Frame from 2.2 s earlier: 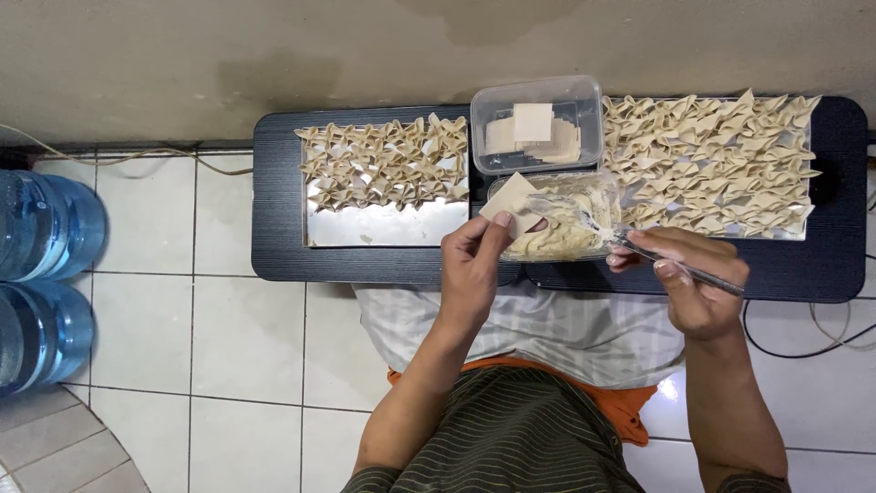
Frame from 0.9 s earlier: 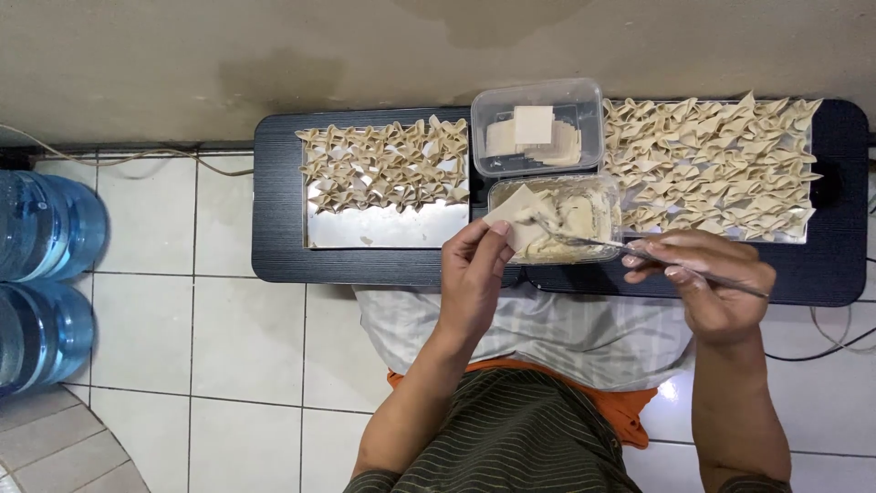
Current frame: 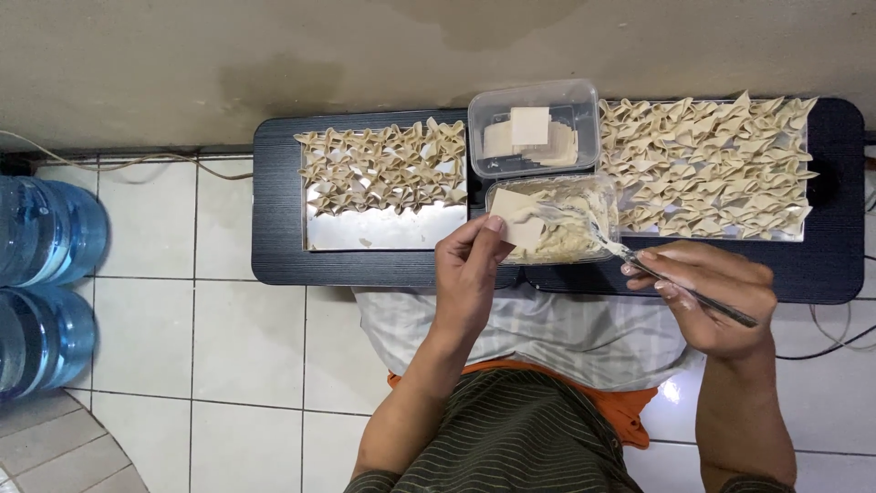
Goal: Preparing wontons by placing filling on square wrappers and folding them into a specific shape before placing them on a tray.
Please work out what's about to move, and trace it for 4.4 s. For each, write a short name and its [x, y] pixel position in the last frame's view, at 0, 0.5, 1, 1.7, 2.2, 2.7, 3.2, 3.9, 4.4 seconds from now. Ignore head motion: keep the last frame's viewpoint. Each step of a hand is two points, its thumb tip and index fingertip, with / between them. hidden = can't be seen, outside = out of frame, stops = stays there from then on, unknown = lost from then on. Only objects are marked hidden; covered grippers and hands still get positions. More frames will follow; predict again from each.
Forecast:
square wonton wrapper: [517, 218] [520, 221] [529, 222] [526, 225] [518, 217] [518, 218] [532, 228] [525, 223] [525, 218]
left hand: [498, 221]/[501, 253] [501, 221]/[492, 262] [510, 225]/[529, 218] [508, 225]/[530, 232] [500, 221]/[508, 249] [500, 222]/[509, 250] [517, 227]/[501, 264] [514, 225]/[514, 257] [511, 225]/[523, 220]

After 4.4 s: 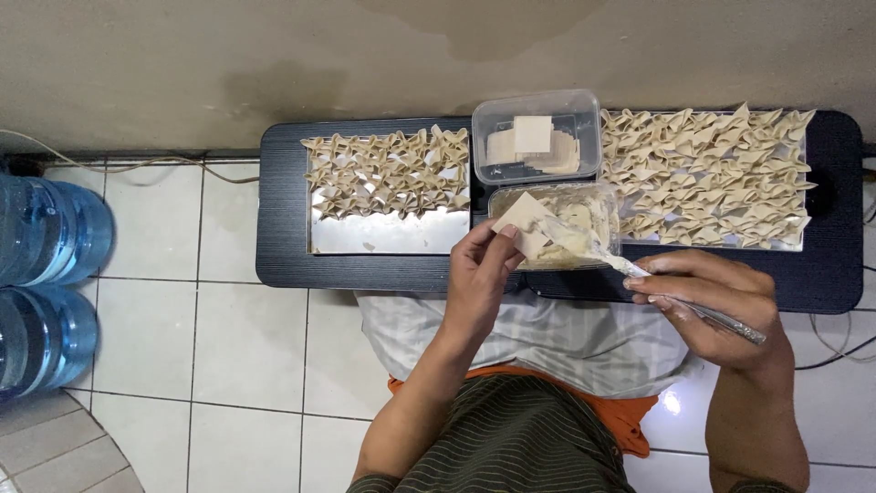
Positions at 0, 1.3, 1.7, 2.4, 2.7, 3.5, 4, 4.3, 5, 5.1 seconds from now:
metal fork: [653, 282] [606, 234] [627, 222] [622, 220] [628, 217] [663, 211] [634, 213] [625, 219] [624, 268] [616, 276]
square wonton wrapper: [526, 225] [510, 219] [510, 221] [512, 220] [511, 219] [517, 217] [523, 218] [513, 218] [504, 217] [505, 217]
left hand: [511, 231]/[524, 226] [494, 219]/[503, 212] [494, 224]/[503, 217] [496, 223]/[505, 215] [495, 222]/[505, 214] [501, 220]/[516, 230] [507, 226]/[520, 245] [497, 224]/[504, 253] [483, 228]/[498, 209] [486, 229]/[500, 212]
right hand: [658, 296]/[638, 283] [616, 243]/[600, 232] [632, 221]/[616, 220] [638, 208]/[615, 214] [653, 207]/[631, 209] [702, 202]/[673, 205] [669, 208]/[639, 208] [659, 223]/[634, 215] [628, 279]/[619, 260] [626, 281]/[610, 269]

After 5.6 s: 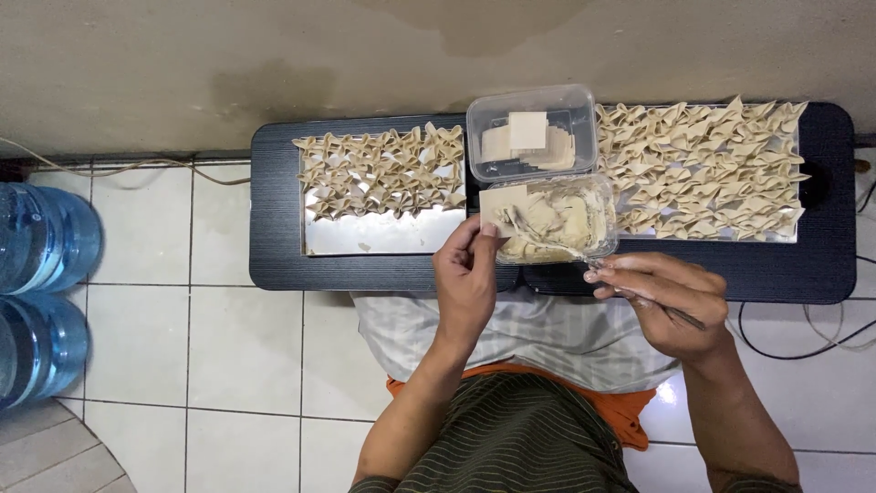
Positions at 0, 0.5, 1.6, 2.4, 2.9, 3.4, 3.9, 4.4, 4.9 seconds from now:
metal fork: [609, 271] [611, 270] [610, 256] [625, 257] [628, 264] [625, 272] [635, 270] [631, 274] [641, 273]
left hand: [490, 227]/[506, 214] [488, 229]/[502, 213] [490, 223]/[490, 258] [486, 229]/[497, 261] [490, 229]/[513, 238] [497, 234]/[518, 225] [492, 231]/[514, 248] [485, 226]/[473, 270] [500, 234]/[528, 240]
right hand: [633, 281]/[607, 279] [627, 284]/[607, 273] [628, 277]/[608, 249] [637, 269]/[626, 245] [642, 279]/[625, 261] [634, 286]/[623, 265] [650, 292]/[636, 277] [638, 293]/[635, 273] [652, 294]/[643, 277]

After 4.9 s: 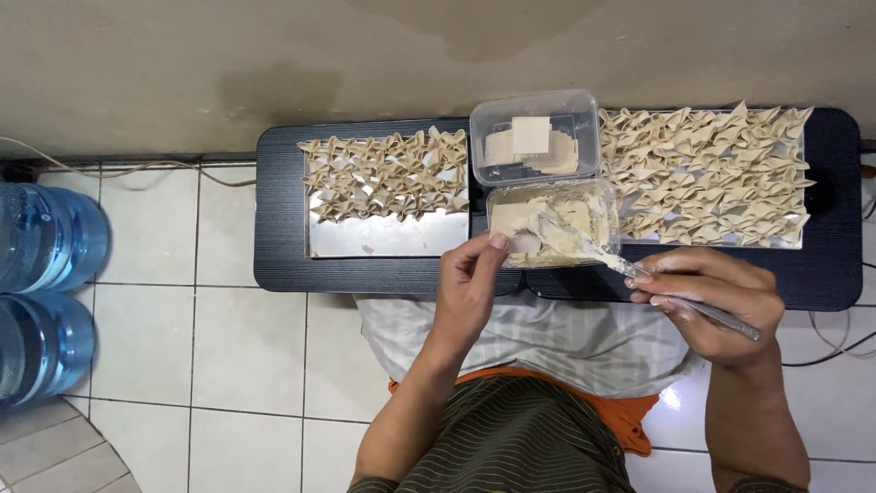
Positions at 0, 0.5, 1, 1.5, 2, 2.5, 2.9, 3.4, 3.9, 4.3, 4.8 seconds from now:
metal fork: [643, 277] [642, 283] [642, 284] [641, 283] [636, 282] [638, 291] [639, 293] [641, 283] [640, 289] [651, 287] [661, 249]
left hand: [503, 237]/[531, 243] [499, 235]/[516, 255] [487, 230]/[481, 271] [500, 239]/[521, 253] [492, 236]/[520, 249] [490, 233]/[482, 271] [494, 235]/[515, 254] [493, 238]/[502, 271] [501, 230]/[517, 254] [488, 222]/[509, 234] [491, 216]/[497, 241]
right hand: [655, 298]/[645, 280] [654, 290]/[640, 282] [650, 304]/[639, 287] [654, 297]/[641, 275] [655, 296]/[632, 284] [644, 312]/[627, 294] [656, 307]/[637, 292] [653, 302]/[638, 288] [655, 304]/[635, 298] [665, 309]/[654, 296] [664, 260]/[655, 241]

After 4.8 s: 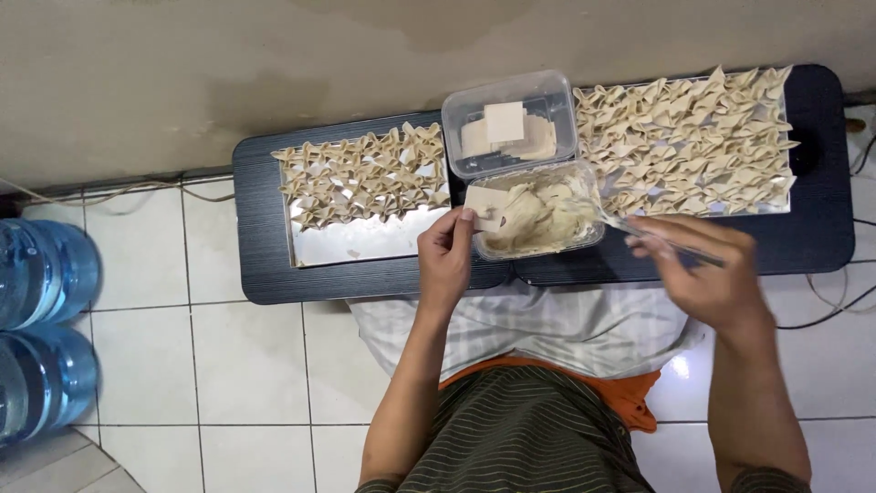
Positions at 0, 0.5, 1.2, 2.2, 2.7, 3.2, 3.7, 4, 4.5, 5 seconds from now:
metal fork: [641, 230] [589, 225] [601, 216] [647, 197] [580, 232] [593, 202] [610, 198] [613, 195] [612, 215] [581, 209]
left hand: [466, 212]/[475, 237] [475, 222]/[487, 221] [469, 217]/[484, 214] [471, 212]/[479, 243] [474, 216]/[485, 212] stops
right hand: [644, 240]/[633, 223] [580, 226]/[566, 218] [616, 210]/[597, 209] [675, 190]/[655, 188] [577, 234]/[561, 229] [600, 196]/[587, 196] [630, 191]/[615, 190] [636, 188]/[619, 187] [597, 214]/[589, 209] [579, 211]/[563, 211]

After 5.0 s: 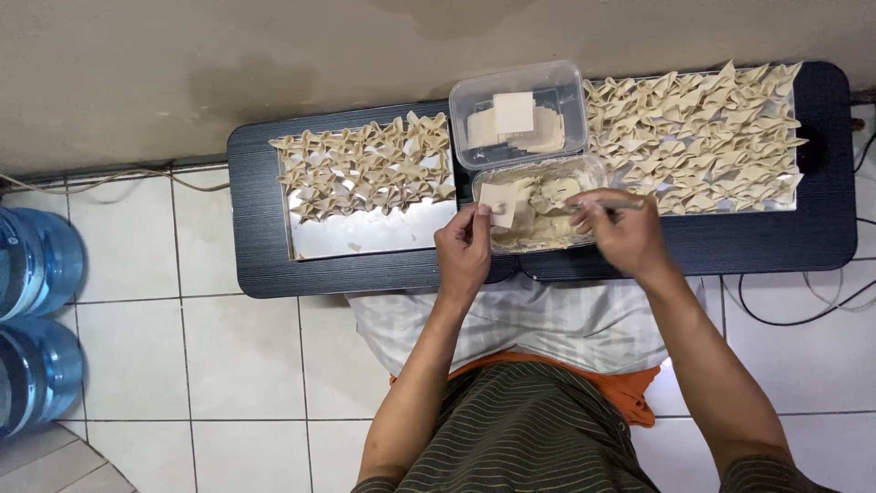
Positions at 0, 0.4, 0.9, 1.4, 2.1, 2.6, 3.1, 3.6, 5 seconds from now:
metal fork: [591, 205] [600, 193] [617, 188] [625, 187] [641, 185] [655, 232] [660, 236] [554, 211] [597, 177]
left hand: [481, 210]/[493, 204] [477, 209]/[489, 205] [476, 209]/[492, 209] [476, 210]/[490, 209] [473, 208]/[475, 241] [472, 208]/[473, 241] [471, 209]/[474, 240] [470, 210]/[485, 210] [465, 208]/[478, 203]
right hand: [589, 208]/[573, 207] [602, 187]/[591, 187] [636, 183]/[621, 183] [647, 182]/[629, 183] [663, 178]/[645, 177] [665, 226]/[647, 224] [683, 231]/[658, 229] [567, 220]/[549, 220] [620, 169]/[604, 168]

